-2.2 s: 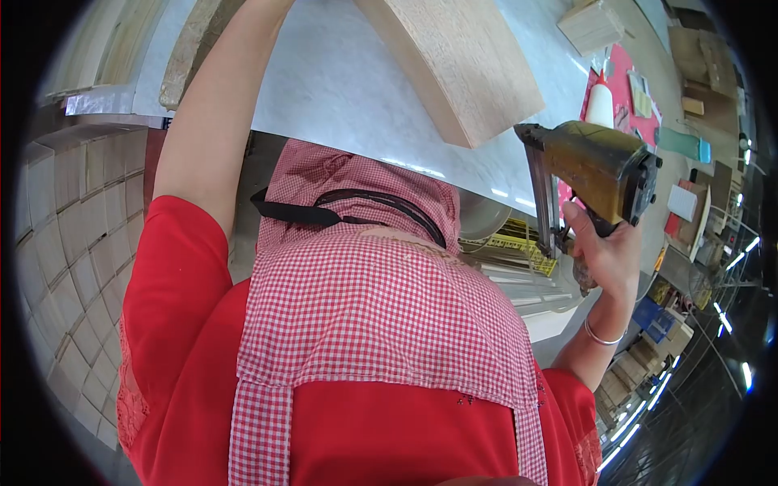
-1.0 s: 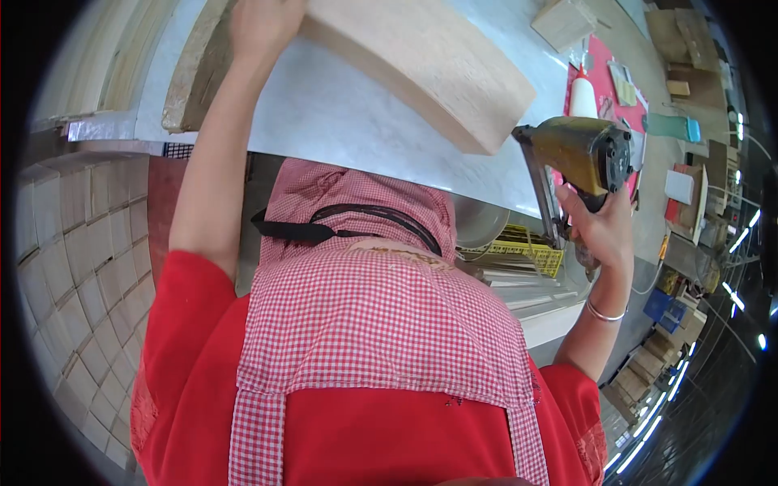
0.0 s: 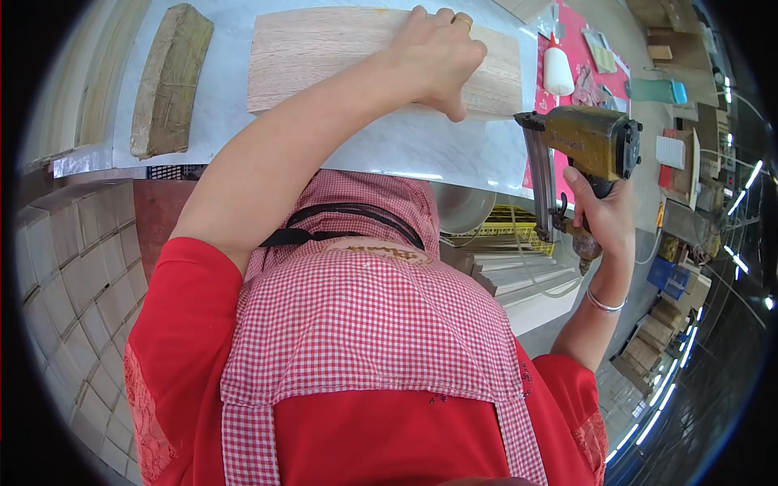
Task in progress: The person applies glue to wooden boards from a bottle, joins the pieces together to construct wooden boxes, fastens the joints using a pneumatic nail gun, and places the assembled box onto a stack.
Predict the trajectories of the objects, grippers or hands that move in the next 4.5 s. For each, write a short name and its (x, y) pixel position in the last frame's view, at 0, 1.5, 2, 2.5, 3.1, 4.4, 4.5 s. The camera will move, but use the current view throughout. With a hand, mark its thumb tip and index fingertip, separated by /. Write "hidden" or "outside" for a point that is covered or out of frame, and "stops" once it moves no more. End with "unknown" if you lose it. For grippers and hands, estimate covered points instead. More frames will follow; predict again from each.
open wooden box: (387, 61) (372, 53) (349, 56) (347, 46) (353, 44) (344, 50) (353, 47)
pneumatic nail gun: (583, 156) (486, 128) (429, 113) (292, 103) (324, 108) (409, 26) (553, 74)
left hand: (444, 102)/(457, 57) (346, 93)/(347, 44) (278, 114)/(251, 20) (308, 105)/(283, 18) (314, 104)/(279, 16) (304, 113)/(259, 20) (304, 112)/(259, 20)
right hand: (566, 170)/(571, 164) (470, 158)/(489, 153) (420, 155)/(449, 145) (310, 149)/(341, 119) (322, 159)/(354, 137) (417, 51)/(442, 56) (546, 83)/(562, 89)

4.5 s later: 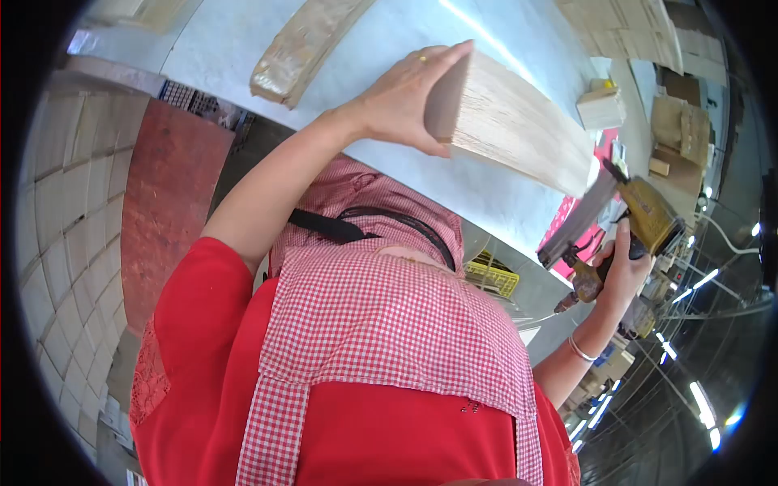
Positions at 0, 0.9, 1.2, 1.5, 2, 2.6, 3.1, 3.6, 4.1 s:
open wooden box: (511, 119) (490, 108) (493, 106) (536, 96) hidden hidden hidden hidden hidden
pneumatic nail gun: (622, 221) (590, 260) (583, 262) stops
left hand: (444, 145)/(465, 43) (404, 128)/(387, 126) (450, 158)/(438, 138) (459, 202)/(459, 130) unknown
right hand: (615, 223)/(616, 223) (579, 233)/(585, 233) (512, 190)/(520, 165) (530, 213)/(544, 153) (422, 242)/(431, 171) (412, 162)/(415, 129) (399, 164)/(398, 132) unknown

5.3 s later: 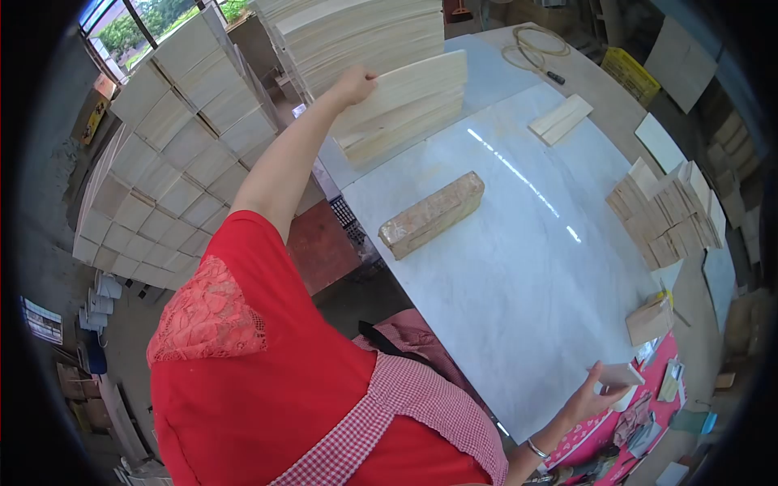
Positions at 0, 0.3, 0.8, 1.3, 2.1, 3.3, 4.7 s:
long wooden board: (401, 87) (465, 125) (464, 252) (467, 257) (485, 295) (494, 303) (495, 302)
small wooden end panel: (621, 375) (604, 381) (565, 401) (549, 378) (521, 348) (517, 341) (525, 352)
left hand: (381, 90)/(378, 84) (437, 110)/(436, 114) (477, 288)/(507, 264) (525, 381)/(533, 364) (497, 351)/(543, 315) (498, 358)/(546, 326) (497, 356)/(543, 324)
right hand: (601, 364)/(631, 378) (581, 373)/(617, 381) (540, 407)/(589, 382) (535, 386)/(556, 374) (503, 349)/(539, 339) (494, 341)/(538, 333) (495, 365)/(515, 361)

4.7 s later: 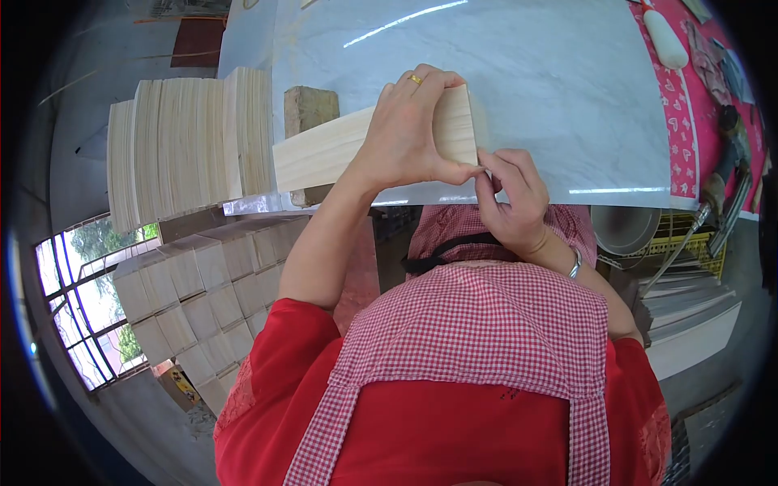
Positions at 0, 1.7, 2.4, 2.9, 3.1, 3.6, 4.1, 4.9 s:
pneumatic nail gun: (727, 164) (727, 164) (727, 164) (730, 157) (729, 148) (691, 129) (568, 133) (577, 107)
long wooden board: (374, 141) (380, 137) (378, 141) (372, 144) (358, 150) (330, 165) stops
right hand: (484, 173)/(482, 149) (467, 104)/(455, 95) (481, 159)/(469, 104) (739, 160)/(739, 172) (717, 148)/(736, 165) (687, 160)/(694, 149) (588, 198)/(574, 123) (582, 154)/(575, 101)

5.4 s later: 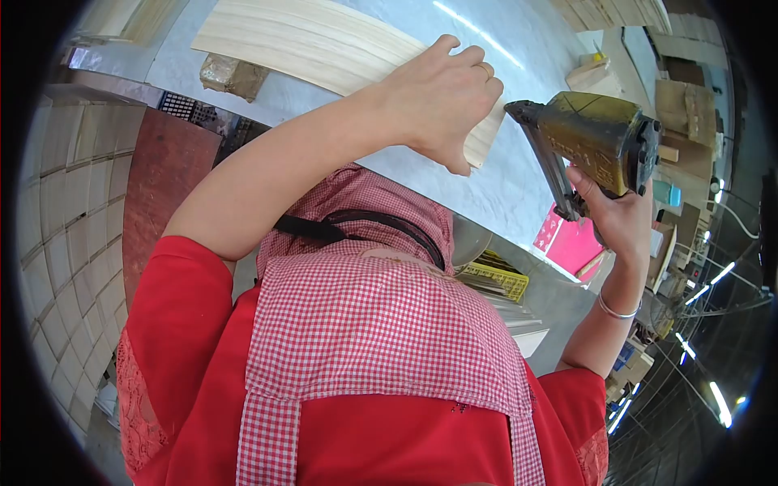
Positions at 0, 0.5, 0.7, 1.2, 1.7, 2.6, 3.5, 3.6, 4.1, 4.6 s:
pneumatic nail gun: (586, 148) (588, 141) (612, 172) (589, 231) (587, 240) stops
long wooden board: (359, 58) (359, 59) (363, 60) (557, 31) (601, 131) (541, 41) (484, 6) outside stops
small wooden end panel: hidden hidden hidden (664, 135) (662, 159) (560, 181) (517, 123) (510, 118) (504, 115) (519, 121)
wooden-handled hammer: (599, 261) (599, 261) (599, 261) (599, 261) (599, 261) (599, 261) (622, 231) (589, 171) (509, 132) (481, 113)
left hand: (458, 151)/(477, 93) (456, 153)/(482, 92) (454, 157)/(481, 93) (574, 144)/(662, 93) (584, 177)/(651, 171) (595, 70)/(557, 27) (502, 122)/(512, 42) (485, 118)/(506, 44) (494, 123)/(500, 35) (503, 129)/(499, 37)
right hand: (573, 171)/(583, 151) (578, 164)/(591, 146) (593, 181)/(601, 176) (576, 243)/(592, 235) (619, 220)/(614, 194) (583, 224)/(596, 217) (581, 245)/(583, 241) (555, 223)/(555, 216) (499, 190)/(499, 180) (473, 174)/(492, 144)

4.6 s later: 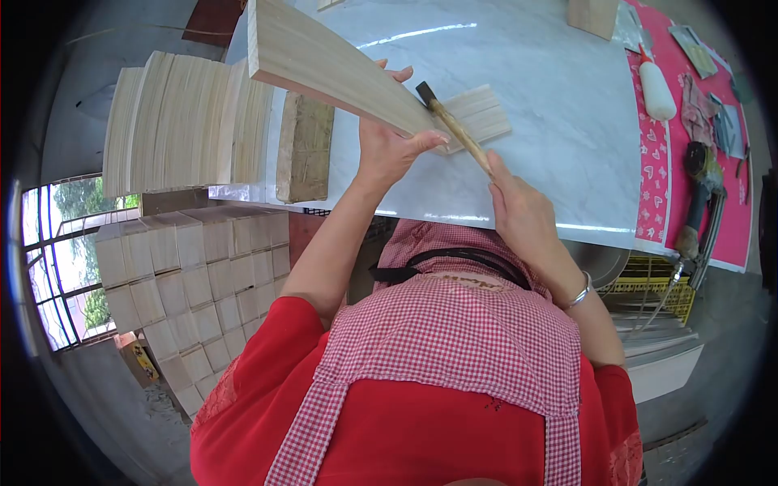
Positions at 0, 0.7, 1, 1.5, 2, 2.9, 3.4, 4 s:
long wooden board: (340, 79) (356, 77) (522, 44) (458, 146) stops
small wooden end panel: (592, 15) (592, 15) (592, 15) (592, 15) (595, 5) (459, 104) (588, 200) (608, 189)
wooden-handled hammer: (459, 131) (474, 133) (743, 187) (732, 234) stops
left hand: (449, 141)/(399, 72) (450, 135)/(399, 68) (471, 122)/(413, 2) (461, 192)/(465, 108) (457, 185)/(448, 96) (420, 135)/(518, 73) (567, 248)/(600, 168) (560, 188)/(564, 128)
right hand: (495, 188)/(495, 150) (509, 190)/(511, 160) (726, 223)/(726, 219) (690, 101)/(714, 99) (568, 10)/(626, 18) (496, 190)/(539, 117) (565, 236)/(611, 161) (588, 222)/(627, 152)

